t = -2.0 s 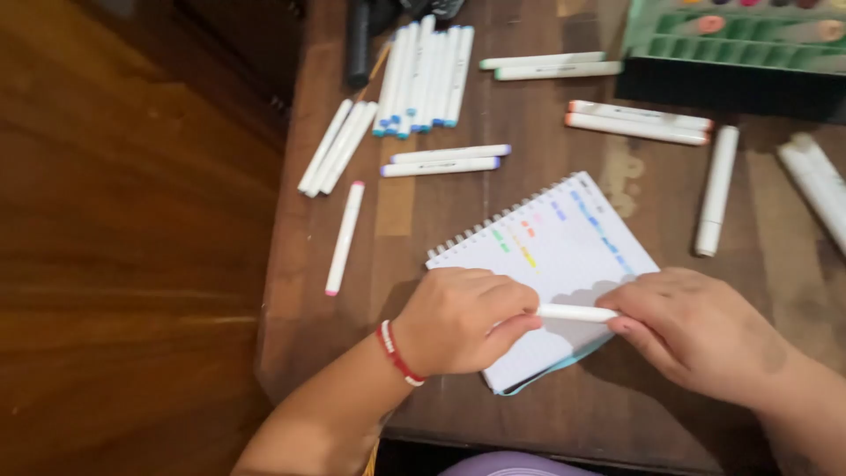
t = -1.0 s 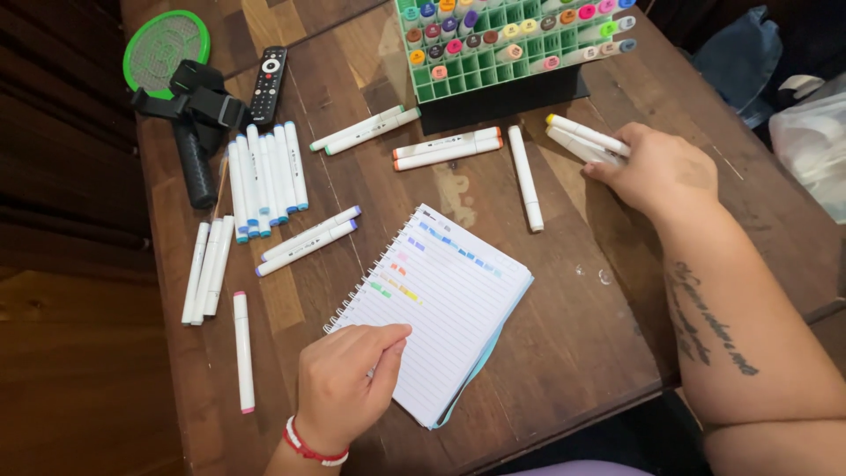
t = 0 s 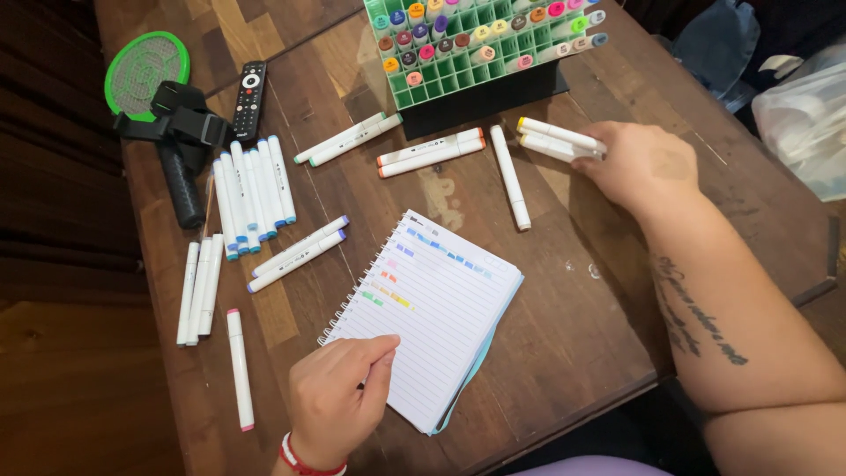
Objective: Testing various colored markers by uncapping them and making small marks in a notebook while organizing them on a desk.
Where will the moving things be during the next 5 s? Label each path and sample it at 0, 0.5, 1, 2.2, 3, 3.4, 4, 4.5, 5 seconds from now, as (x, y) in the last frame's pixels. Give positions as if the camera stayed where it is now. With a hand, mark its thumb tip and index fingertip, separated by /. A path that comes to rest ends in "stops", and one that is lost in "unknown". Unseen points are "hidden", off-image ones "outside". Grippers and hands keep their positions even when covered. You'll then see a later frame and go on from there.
white marker with bright yellow ends: (574, 139) (563, 127) (609, 184) (595, 193) stops
white marker with pale yellow ends: (571, 147) (565, 126) (547, 130) stops
white marker with cream-yellow ends: (566, 153) (573, 134) (554, 141) stops
left hand: (383, 346)/(395, 347) (385, 348)/(396, 346) (385, 348)/(396, 349) (256, 326)/(257, 311) (164, 363)/(162, 352) (180, 360)/(178, 349) (208, 363)/(221, 353) (302, 335)/(307, 320) (329, 342)/(335, 332)
right hand: (581, 159)/(581, 146) (580, 137)/(559, 120) (607, 194)/(629, 194) (483, 229)/(498, 195) (454, 322)/(431, 267) (446, 332)/(424, 283) (445, 303)/(428, 272) (435, 109)/(435, 49) outside

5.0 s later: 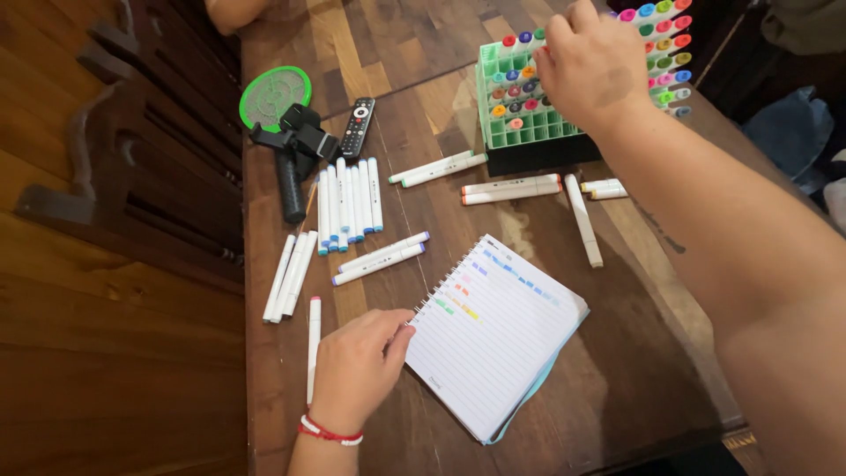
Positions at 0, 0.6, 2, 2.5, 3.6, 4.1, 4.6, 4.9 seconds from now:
white marker with coral ends: hidden hidden (478, 377) (470, 367) (430, 332) (422, 250) (452, 276) (477, 271)
white marker with red-orange ends: hidden hidden (500, 372) (484, 352) (513, 314) (517, 268) (540, 244) (528, 255)
white marker with magenta ends: hidden hidden (512, 366) (501, 340) (527, 313) (531, 269) (555, 249) (544, 258)
white marker with purple ends: hidden hidden (525, 359) (519, 353) (542, 320) (550, 282) (568, 262) (562, 272)
white marker with lavender ends: (383, 253) (383, 253) (383, 253) (383, 253) (383, 253) (380, 232) stops
left hand: (404, 331)/(410, 323) (394, 313)/(399, 306) (519, 394)/(528, 386) (519, 388)/(537, 394) (471, 363)/(472, 324) (406, 292)/(409, 277) (415, 299)/(404, 288) (392, 271)/(390, 251)
right hand: (536, 45)/(561, 42) (534, 48)/(554, 61) (459, 299)/(495, 301) (484, 371)/(449, 355) (502, 332)/(491, 325) (517, 287)/(509, 294) (529, 265)/(520, 247) (524, 275)/(527, 293)

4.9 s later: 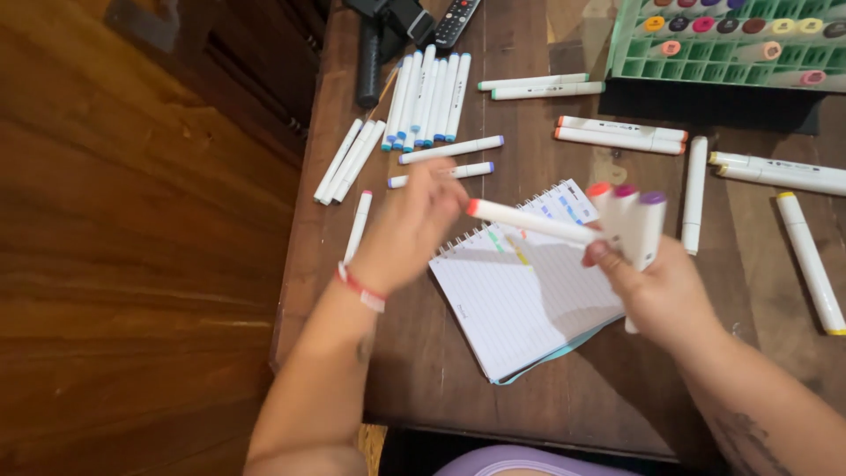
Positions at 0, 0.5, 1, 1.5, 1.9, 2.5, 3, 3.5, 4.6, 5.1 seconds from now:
white marker with coral ends: (542, 225) (558, 215) (502, 273) (498, 281) (506, 239) (513, 264) (499, 278) (414, 212) (465, 226) (487, 248)
white marker with red-orange ends: (609, 225) (622, 217) (595, 294) (612, 261) (594, 254) (583, 282) (550, 294) (574, 239) (591, 235) (571, 266)
white marker with magenta ends: (628, 235) (639, 228) (620, 309) (631, 272) (612, 264) (601, 289) (579, 302) (588, 245) (608, 239) (595, 269)
white marker with purple ends: (642, 258) (652, 248) (641, 327) (649, 287) (630, 283) (620, 308) (606, 316) (612, 260) (631, 248) (623, 273)
left hand: (451, 197)/(454, 174) (422, 170)/(419, 164) (525, 292)/(527, 272) (514, 294)/(522, 281) (487, 271)/(513, 208) (487, 271)/(445, 232) (515, 268)/(521, 288) (434, 198)/(432, 208) (483, 216)/(500, 222) (508, 243)/(512, 250)
right hand: (596, 247)/(590, 266) (605, 234)/(592, 241) (585, 291)/(567, 269) (589, 273)/(573, 255) (575, 284)/(562, 265) (568, 310)/(556, 288) (563, 316)/(571, 316) (604, 267)/(623, 276) (594, 263)/(579, 248) (572, 296)/(562, 274)

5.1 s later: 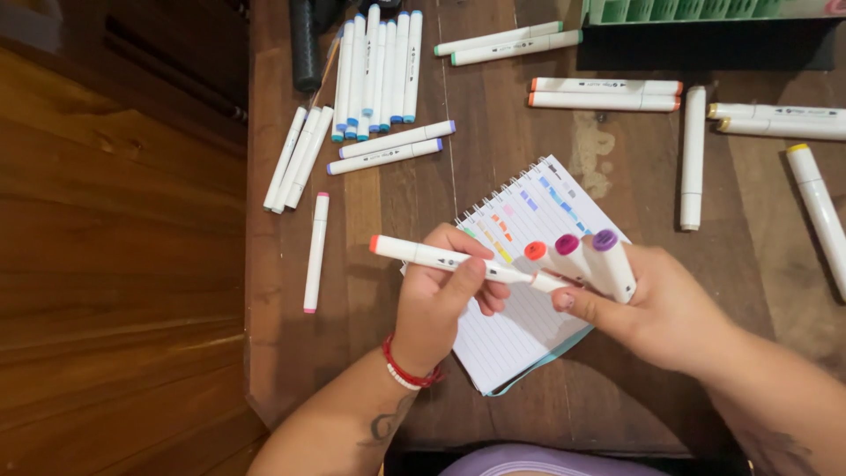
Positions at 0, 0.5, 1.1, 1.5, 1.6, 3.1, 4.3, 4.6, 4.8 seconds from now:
white marker with coral ends: (456, 262) (488, 267) (600, 118) (582, 132) stops
white marker with red-orange ends: (555, 264) (548, 263) (779, 152) (614, 251) (524, 219) (394, 218) (420, 240) (442, 273) (466, 284)
white marker with magenta ends: (583, 266) (571, 269) (796, 169) (639, 260) (601, 286) (528, 375) (537, 320) (551, 317) (544, 329)
white marker with purple ends: (615, 268) (597, 276) (797, 196) (660, 266) (622, 293) (557, 385) (566, 330) (584, 320) (575, 334)
left hand: (479, 257)/(485, 260) (512, 267)/(511, 276) (597, 128)/(595, 110) (638, 214)/(633, 204) (508, 191)/(531, 191) (423, 206)/(424, 214) (424, 221)/(454, 239) (464, 257)/(473, 285) (504, 281)/(501, 307)
right hand: (559, 301)/(546, 272) (554, 292)/(551, 298) (762, 151)/(734, 138) (611, 250)/(573, 246) (565, 290)/(535, 288) (520, 383)/(553, 390) (530, 336)/(541, 340) (537, 336)/(549, 357) (528, 352)/(543, 370)

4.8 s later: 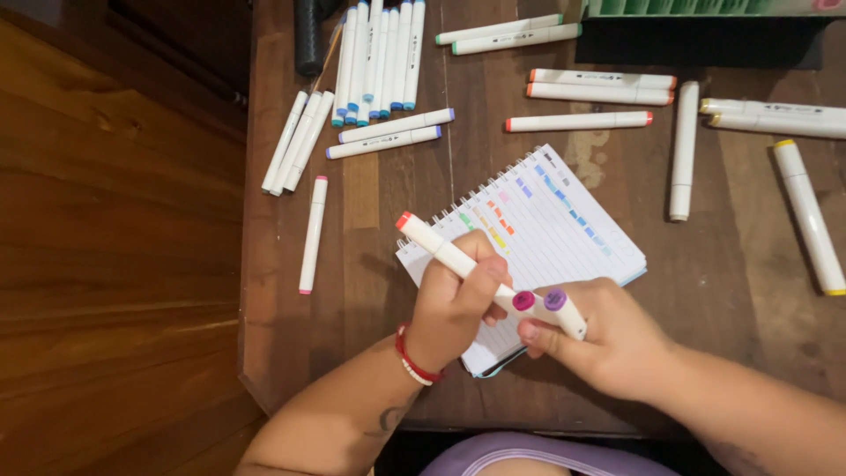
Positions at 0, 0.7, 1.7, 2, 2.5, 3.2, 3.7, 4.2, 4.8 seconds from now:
white marker with red-orange ends: (463, 264) (584, 104) stops
white marker with magenta ends: (538, 309) (538, 280) (454, 243) (470, 255) (496, 225) (333, 227) (420, 226) (455, 194) (466, 199)
white marker with purple ends: (567, 315) (560, 284) (580, 297) (594, 269) (613, 263) (579, 330) (518, 340) (514, 340) (512, 341)
left hand: (500, 260)/(496, 287) (572, 121)/(583, 94) (408, 223)/(432, 208) (440, 264)/(457, 241) (442, 231)/(448, 216) (332, 206)/(363, 235) (466, 220)/(466, 205) (505, 187)/(475, 204) (507, 184)/(481, 208)
right hand: (521, 331)/(535, 350) (528, 299)/(541, 318) (546, 310)/(508, 307) (543, 278)/(527, 283) (564, 264)/(553, 271) (531, 337)/(570, 363) (533, 346)/(531, 321) (535, 346)/(531, 317) (536, 344)/(540, 326)

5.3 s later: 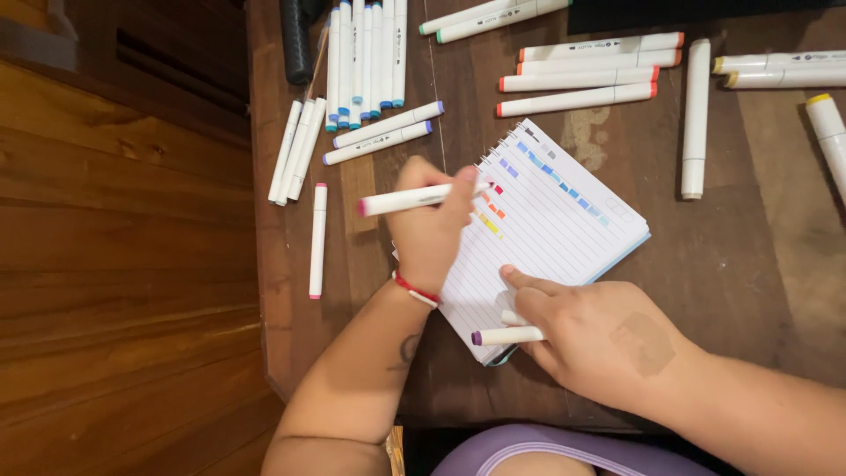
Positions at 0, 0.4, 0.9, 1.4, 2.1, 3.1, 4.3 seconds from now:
white marker with magenta ends: (423, 197) (370, 227) (393, 239) (446, 269) (461, 307) (311, 240) (334, 231)
white marker with purple ends: (509, 336) (537, 295) (556, 266) (547, 282) (526, 306) stops
left hand: (468, 170)/(449, 195) (353, 207)/(404, 217) (398, 233)/(420, 236) (453, 272)/(465, 274) (492, 310)/(489, 291) (313, 240)/(305, 250) (334, 237)/(331, 255)
right hand: (535, 341)/(529, 316) (517, 297)/(553, 321) (528, 277)/(507, 274) (517, 296)/(501, 312) (500, 315)/(486, 316) (505, 322)/(490, 294) (507, 326)/(496, 299)

